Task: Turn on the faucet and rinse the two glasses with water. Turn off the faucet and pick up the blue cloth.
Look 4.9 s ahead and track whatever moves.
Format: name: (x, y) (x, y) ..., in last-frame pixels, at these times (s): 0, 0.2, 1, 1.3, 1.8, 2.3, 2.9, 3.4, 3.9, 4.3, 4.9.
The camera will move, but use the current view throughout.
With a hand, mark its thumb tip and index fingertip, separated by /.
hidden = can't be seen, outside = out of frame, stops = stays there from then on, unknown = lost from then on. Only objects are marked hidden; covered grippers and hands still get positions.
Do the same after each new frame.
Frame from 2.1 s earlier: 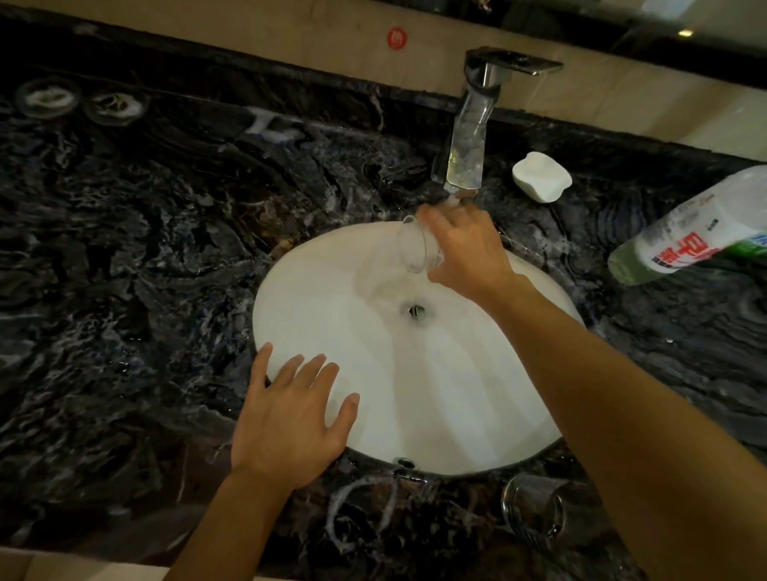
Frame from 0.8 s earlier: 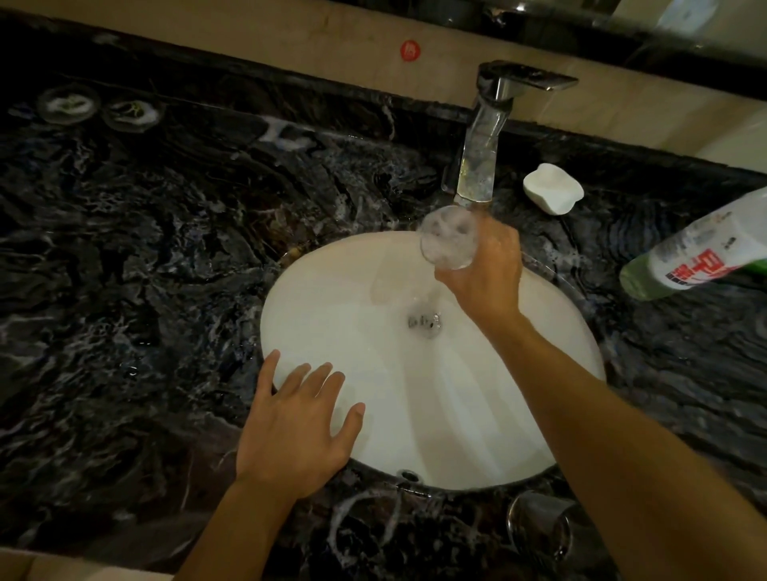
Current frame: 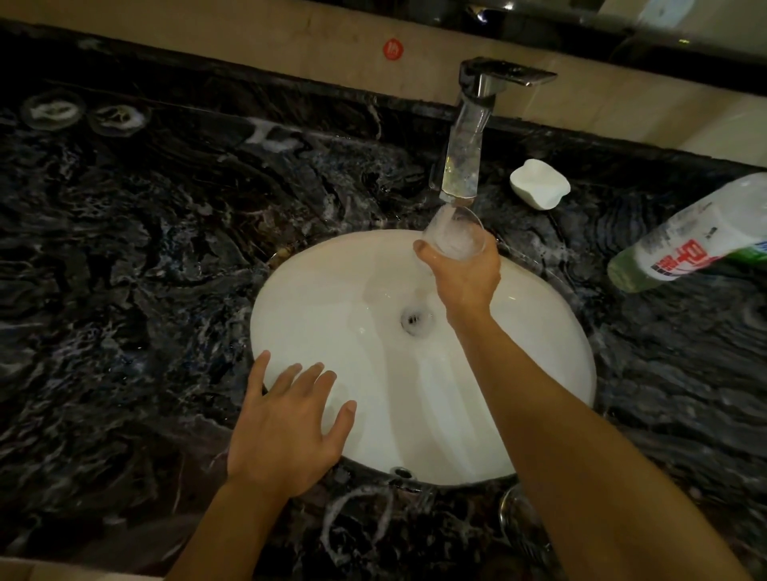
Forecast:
clear drinking glass: (455, 237) (449, 243) (446, 231) (441, 238) (428, 309) (431, 342) (368, 528) (361, 512) stops
chrome faucet lever: (511, 72) (511, 72) (511, 72) (511, 72) (511, 72) (511, 72) (511, 72) (511, 72) (508, 73) (499, 81) (507, 90)
left hand: (345, 408)/(325, 388) (345, 407)/(325, 389) (347, 406)/(326, 388) (346, 407)/(326, 389) (348, 405)/(327, 384) (349, 406)/(330, 379) (345, 407)/(330, 380) (356, 388)/(343, 361) (450, 213)/(442, 157) (476, 214)/(470, 144) (269, 213)/(251, 162)
right hand: (419, 240)/(466, 226) (430, 229)/(461, 235) (408, 241)/(455, 221) (408, 262)/(454, 221) (452, 332)/(429, 279) (447, 382)/(438, 313) outside/(377, 482) (382, 482)/(437, 398) (511, 132)/(535, 77) (516, 148)/(531, 86) (360, 189)/(373, 140)

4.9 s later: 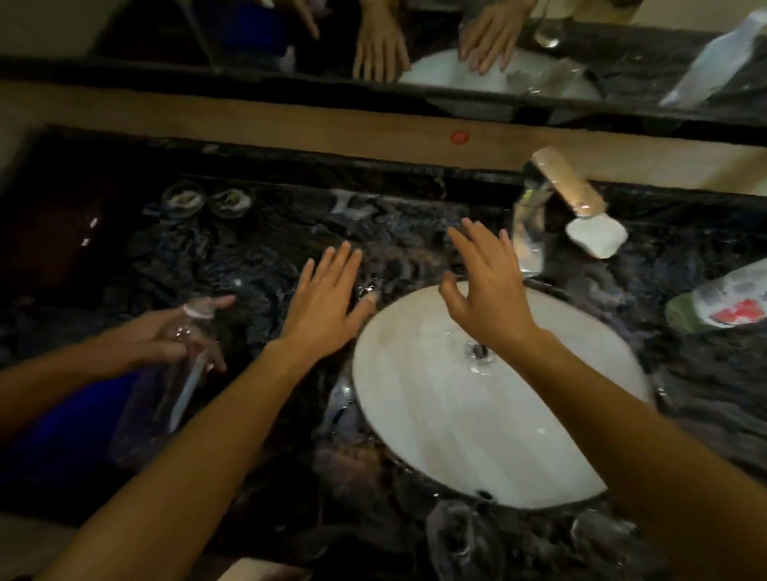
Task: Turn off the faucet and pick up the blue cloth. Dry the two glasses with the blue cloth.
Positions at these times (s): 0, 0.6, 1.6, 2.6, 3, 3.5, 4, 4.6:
clear drinking glass: (464, 541) (464, 541) (464, 541) (464, 541) (464, 541) (464, 541) (454, 499) (442, 469)
blue cloth: (72, 425) (72, 425) (64, 416) outside outside outside outside (337, 521)
left hand: (372, 291)/(353, 247) (67, 331)/(45, 313) (94, 363)/(95, 354) (401, 431)/(401, 431) (603, 555)/(611, 575) outside/(463, 503) (473, 542)/(452, 472) (361, 389)/(429, 397)
right hand: (448, 274)/(456, 231) (202, 325)/(215, 295) (148, 374)/(163, 370) (507, 450)/(494, 439) outside (630, 562)/(592, 552) (595, 538)/(564, 545) (400, 456)/(400, 408)

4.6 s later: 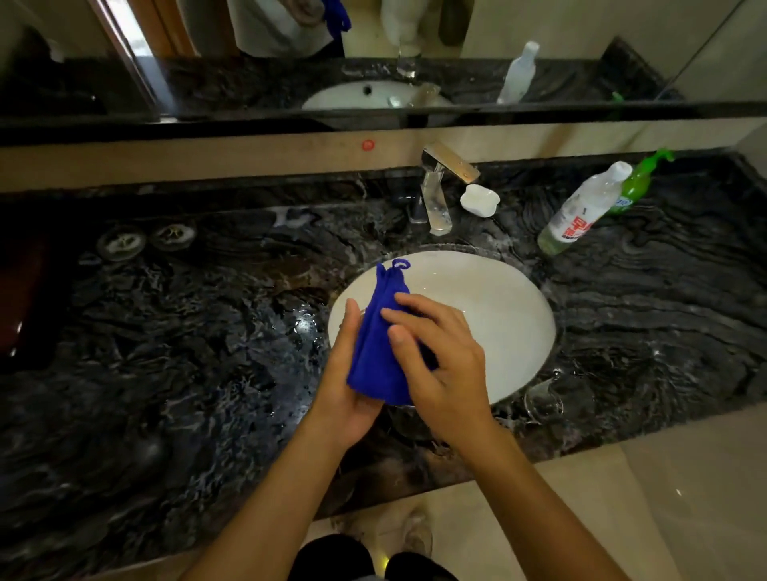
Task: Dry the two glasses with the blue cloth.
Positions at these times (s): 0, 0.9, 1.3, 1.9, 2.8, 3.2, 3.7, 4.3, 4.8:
clear drinking glass: (432, 374) (405, 314) (410, 298) (419, 271) (449, 271) (454, 281) (450, 292) (414, 288) (412, 293)
blue cloth: (383, 339) (436, 324) (480, 282) (469, 270) (481, 303) (474, 328) (471, 338) (451, 277) (434, 297)
left hand: (360, 307)/(404, 308) (408, 274)/(427, 282) (428, 243)/(442, 258) (426, 225)/(448, 251) (506, 298)/(431, 221) (500, 324)/(443, 229) (500, 315)/(438, 231) (440, 306)/(420, 260) (426, 302)/(403, 249)
right hand: (402, 327)/(391, 304) (436, 296)/(432, 247) (460, 293)/(458, 242) (458, 280)/(463, 227) (462, 255)/(438, 249) (441, 291)/(430, 287) (453, 276)/(439, 290) (411, 298)/(413, 305) (393, 367)/(408, 321)

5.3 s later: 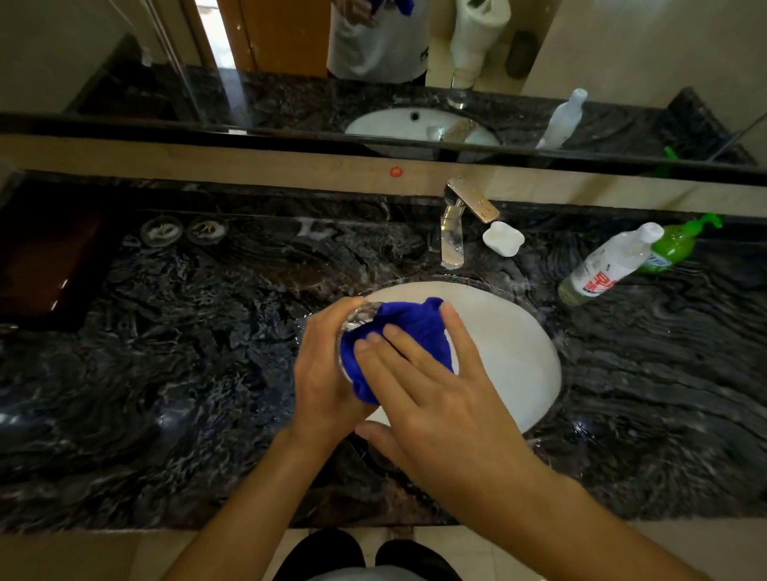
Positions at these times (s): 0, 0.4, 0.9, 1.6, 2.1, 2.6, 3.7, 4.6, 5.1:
clear drinking glass: (366, 340) (376, 351) (377, 350) (384, 360) (382, 364) (384, 359) (394, 377) (384, 373) (384, 371)
blue cloth: (401, 338) (401, 338) (405, 332) (423, 344) (414, 435) (395, 363) (408, 368) (406, 359) (395, 380)
left hand: (383, 336)/(358, 298) (388, 347)/(370, 303) (387, 348)/(370, 306) (349, 339)/(388, 324) (353, 329)/(370, 346) (344, 318)/(370, 327) (358, 319)/(384, 338) (364, 323)/(395, 343) (372, 331)/(383, 348)
right hand: (369, 420)/(373, 351) (376, 426)/(355, 363) (372, 383)/(367, 354) (375, 387)/(383, 388) (354, 374)/(338, 377) (361, 409)/(355, 362) (368, 436)/(356, 387) (355, 438)/(342, 373) (368, 425)/(349, 379)

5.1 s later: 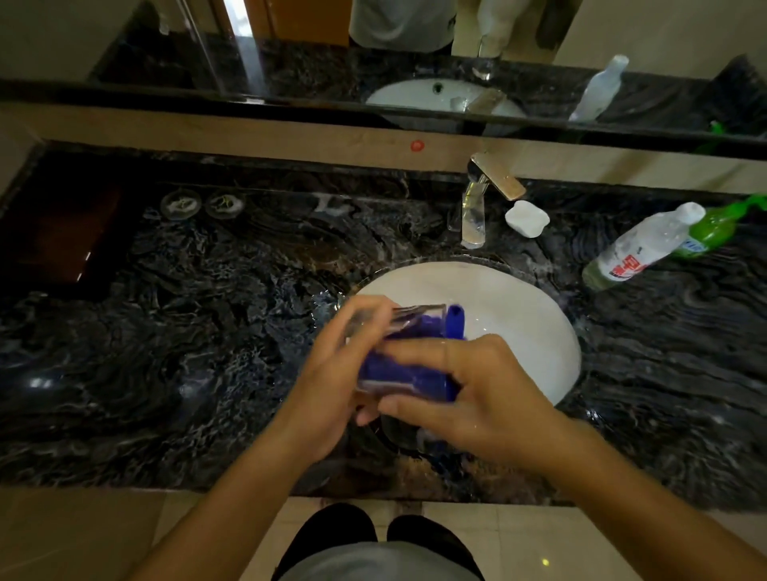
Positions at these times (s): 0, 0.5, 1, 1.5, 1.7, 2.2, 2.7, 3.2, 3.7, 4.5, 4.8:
clear drinking glass: (403, 347) (398, 352) (359, 373) (326, 368) (330, 378) (350, 372) (365, 354) (359, 346) (361, 347) (365, 337) (359, 336)
blue cloth: (413, 357) (412, 374) (382, 426) (350, 402) (361, 410) (347, 310) (380, 320) (382, 317) (381, 322) (392, 331) (366, 334)
left hand: (391, 305)/(401, 325) (386, 303)/(390, 325) (344, 331)/(361, 324) (317, 339)/(329, 330) (323, 346)/(330, 333) (352, 319)/(368, 308) (324, 297)/(361, 298) (328, 282)/(359, 300) (333, 287)/(358, 312) (363, 281)/(366, 276) (347, 288)/(372, 285)
right hand: (384, 400)/(367, 354) (377, 388)/(361, 352) (347, 382)/(329, 351) (309, 417)/(297, 371) (341, 446)/(322, 376) (329, 380)/(321, 342) (393, 278)/(357, 290) (398, 285)/(372, 284) (400, 299)/(373, 289) (404, 316)/(397, 291) (377, 318)/(369, 276)

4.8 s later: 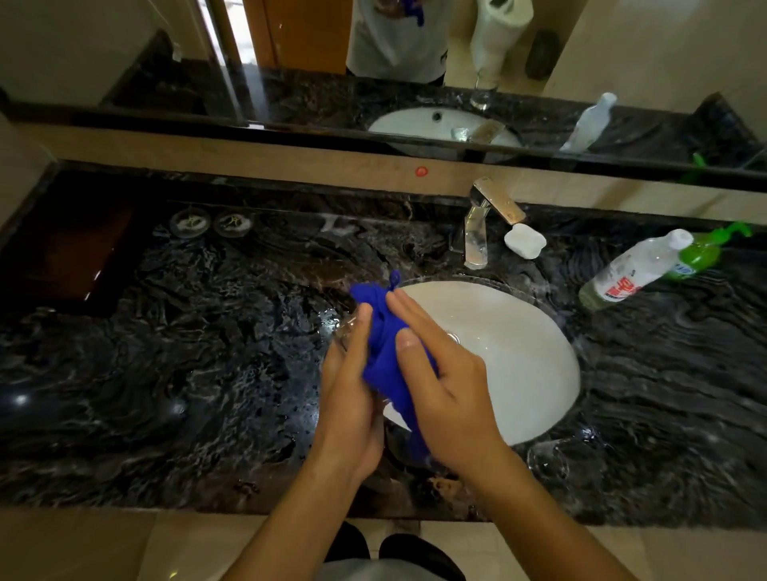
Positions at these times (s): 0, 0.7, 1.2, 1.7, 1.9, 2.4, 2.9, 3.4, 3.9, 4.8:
clear drinking glass: (378, 353) hidden hidden hidden (324, 341) (290, 321) (293, 322) (389, 337) (388, 325) (219, 302)
blue cloth: (387, 351) (373, 358) (381, 350) (344, 339) (361, 349) (325, 345) (338, 332) (432, 340) (429, 319) (286, 326)
left hand: (370, 307)/(387, 304) (415, 380)/(406, 353) (421, 374)/(406, 332) (360, 307)/(363, 313) (339, 297)/(353, 304) (319, 292)/(314, 293) (308, 286)/(320, 282) (430, 345)/(381, 286) (414, 340)/(376, 315) (244, 317)/(204, 265)
right hand: (398, 336)/(389, 296) (363, 350)/(352, 316) (373, 348)/(365, 315) (357, 319)/(367, 273) (361, 304)/(334, 309) (302, 312)/(325, 283) (327, 320)/(326, 292) (441, 295)/(398, 298) (443, 287)/(404, 282) (300, 289)/(268, 289)

